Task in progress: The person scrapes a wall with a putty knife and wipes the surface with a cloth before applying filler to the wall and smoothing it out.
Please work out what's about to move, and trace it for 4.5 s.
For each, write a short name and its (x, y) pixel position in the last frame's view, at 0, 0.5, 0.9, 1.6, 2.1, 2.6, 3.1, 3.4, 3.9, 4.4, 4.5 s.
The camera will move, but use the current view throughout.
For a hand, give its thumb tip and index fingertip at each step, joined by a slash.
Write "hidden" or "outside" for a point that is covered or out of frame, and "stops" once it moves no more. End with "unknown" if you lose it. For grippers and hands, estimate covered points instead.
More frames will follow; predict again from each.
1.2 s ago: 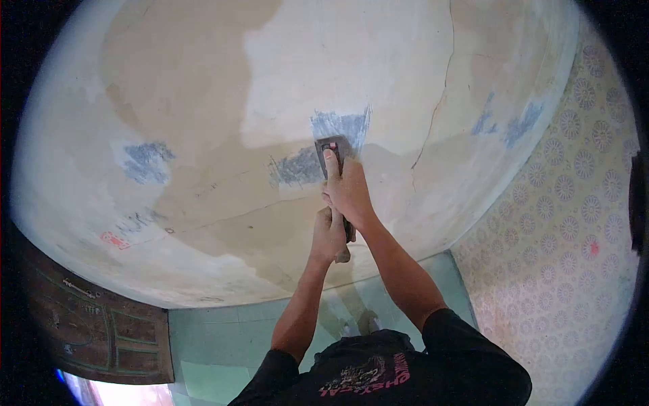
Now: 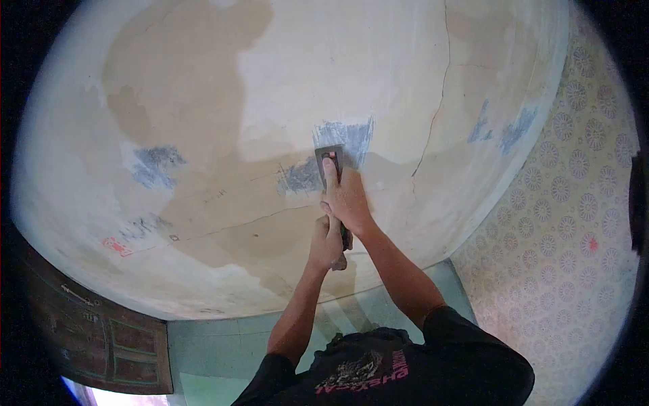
metal putty knife: (337, 198) (332, 200) (328, 202) (351, 273) (360, 315) (396, 292) (393, 279) (340, 256) (322, 203) (324, 201) (323, 196)
left hand: (334, 204)/(346, 232) (327, 206)/(341, 233) (322, 209)/(336, 234) (351, 279)/(352, 290) (364, 322)/(368, 333) (397, 306)/(390, 302) (349, 292)/(354, 293) (331, 235)/(338, 238) (315, 187)/(333, 205) (315, 180)/(332, 203) (314, 176)/(331, 200)
right hand: (325, 158)/(326, 179) (321, 165)/(323, 185) (313, 163)/(317, 175) (344, 253)/(342, 267) (415, 303)/(410, 308) (395, 286)/(385, 297) (392, 270)/(391, 276) (337, 254)/(330, 253) (324, 207)/(316, 224) (328, 203)/(319, 218) (327, 201)/(318, 215)

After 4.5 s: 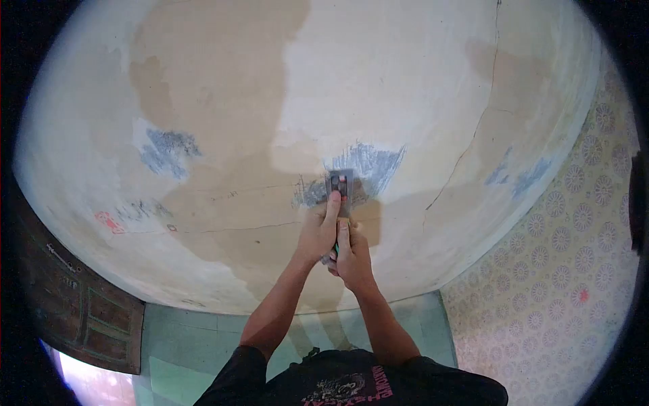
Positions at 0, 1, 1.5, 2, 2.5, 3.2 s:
metal putty knife: (340, 217) (338, 213) (335, 222) (332, 204) (334, 220) (338, 191)
left hand: (334, 195)/(346, 221) (329, 192)/(343, 217) (328, 197)/(339, 223) (325, 179)/(339, 209) (328, 202)/(345, 224) (331, 177)/(345, 199)
right hand: (343, 223)/(330, 236) (341, 219)/(327, 233) (338, 224)/(326, 236) (336, 210)/(326, 224) (339, 222)/(326, 238) (345, 197)/(329, 193)

